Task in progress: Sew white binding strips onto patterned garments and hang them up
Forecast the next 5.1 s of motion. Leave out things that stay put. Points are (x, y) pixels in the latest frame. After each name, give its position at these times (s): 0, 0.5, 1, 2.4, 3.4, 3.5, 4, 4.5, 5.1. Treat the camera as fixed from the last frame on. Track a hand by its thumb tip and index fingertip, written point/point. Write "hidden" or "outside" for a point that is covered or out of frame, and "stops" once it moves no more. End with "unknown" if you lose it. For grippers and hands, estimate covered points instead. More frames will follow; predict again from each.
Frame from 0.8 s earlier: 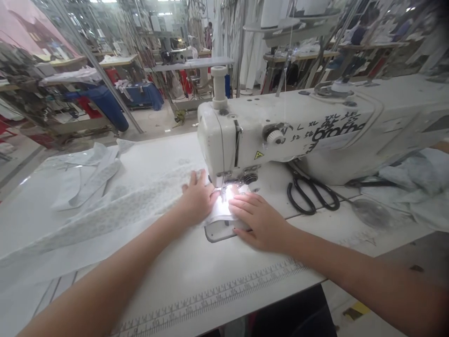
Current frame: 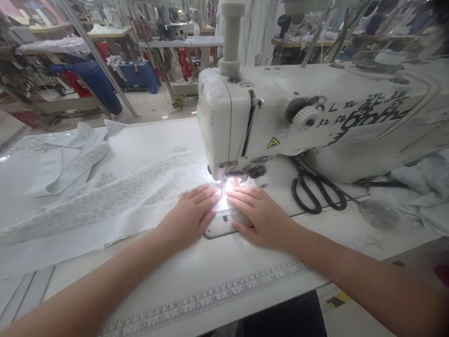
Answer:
pale patterned garment with white binding: (126, 201) (131, 200) (122, 206) hidden outside outside outside (79, 330) (74, 317)
black scissors: (311, 182) (311, 182) (311, 182) (330, 212) outside outside outside outside (382, 240)
left hand: (214, 212)/(222, 198) (216, 219)/(226, 204) (216, 227)/(229, 211) unknown
right hand: (235, 224)/(226, 202) (237, 225)/(228, 205) (241, 230)/(229, 214) (326, 217)/(334, 221) outside outside outside outside (289, 293)/(282, 265)

